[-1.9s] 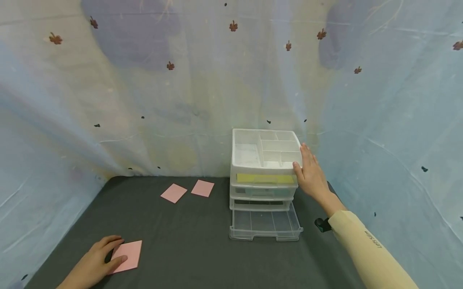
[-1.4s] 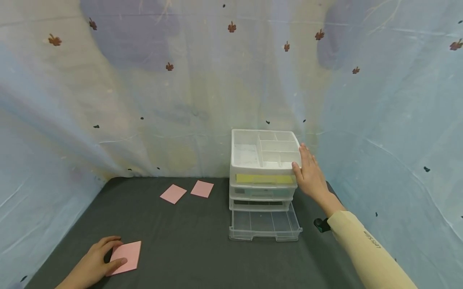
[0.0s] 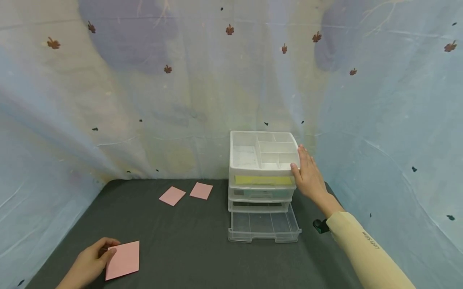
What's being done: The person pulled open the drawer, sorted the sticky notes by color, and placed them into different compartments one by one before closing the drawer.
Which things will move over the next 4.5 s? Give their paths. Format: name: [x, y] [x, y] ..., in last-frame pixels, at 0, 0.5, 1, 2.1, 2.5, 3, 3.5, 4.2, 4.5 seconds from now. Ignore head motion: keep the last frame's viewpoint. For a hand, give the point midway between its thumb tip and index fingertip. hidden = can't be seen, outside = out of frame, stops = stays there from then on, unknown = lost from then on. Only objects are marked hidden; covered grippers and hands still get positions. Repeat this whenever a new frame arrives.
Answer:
pink sticky note pad: [123, 260] [139, 247] [165, 229] [217, 214] [234, 211] [254, 213] [269, 217] [282, 222] [282, 224]
left hand: [116, 245] [130, 234] [155, 218] [208, 204] [226, 201] [245, 203] [262, 208] [274, 213] [276, 215]

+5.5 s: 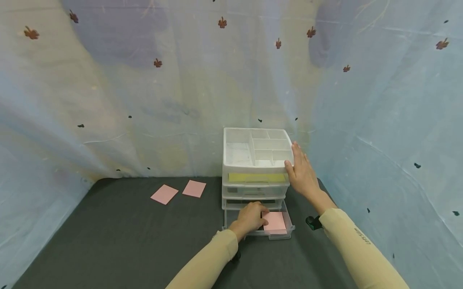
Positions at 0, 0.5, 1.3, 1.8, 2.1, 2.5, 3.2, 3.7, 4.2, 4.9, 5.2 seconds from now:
left hand: [266, 219] [266, 219] [265, 212] [253, 206] [235, 205] [209, 202] [173, 194] [163, 191] [159, 188] stops

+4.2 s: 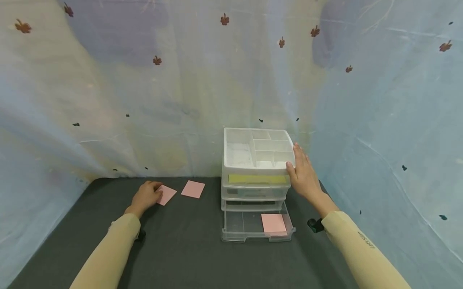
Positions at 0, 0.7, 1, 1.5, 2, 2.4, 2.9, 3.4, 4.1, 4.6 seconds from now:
pink sticky note pad: [166, 194] [165, 194] [166, 194] [164, 195] [164, 195] [165, 195] [168, 192] [181, 194] [205, 196] [225, 202]
left hand: [157, 189] [157, 191] [156, 192] [152, 190] [150, 188] [150, 188] [151, 187] [166, 187] [191, 187] [213, 192]

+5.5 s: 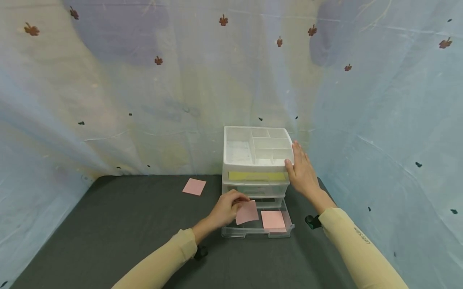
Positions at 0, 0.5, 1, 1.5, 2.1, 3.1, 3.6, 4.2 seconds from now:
pink sticky note pad: [247, 212] [254, 218] stops
left hand: [243, 203] [251, 208] [252, 210] [251, 215] [251, 217] [251, 201] [230, 189] [202, 182]

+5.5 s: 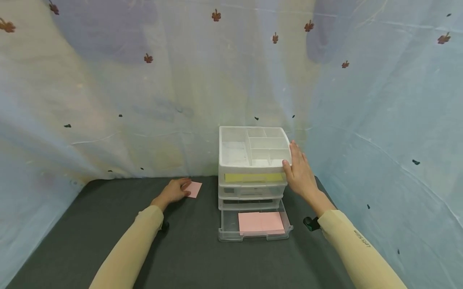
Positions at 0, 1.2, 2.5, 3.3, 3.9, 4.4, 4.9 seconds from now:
pink sticky note pad: [192, 189] [188, 192] [186, 196] [203, 200] [222, 209] [231, 217] [236, 220]
left hand: [187, 186] [184, 190] [176, 190] [191, 195] [212, 202] [225, 209] [231, 213]

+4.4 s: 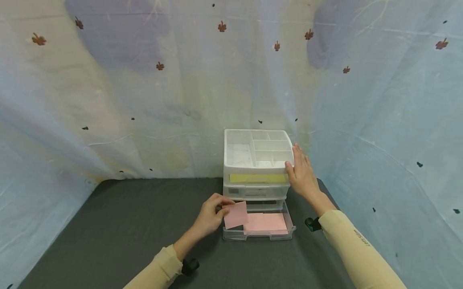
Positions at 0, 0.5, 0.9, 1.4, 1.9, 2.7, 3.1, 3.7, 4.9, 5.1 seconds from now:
pink sticky note pad: [235, 215] [239, 219] [238, 224] stops
left hand: [229, 208] [234, 212] [235, 217] [234, 215] [234, 214] [235, 217] [236, 217] [246, 218] [267, 242] [265, 242]

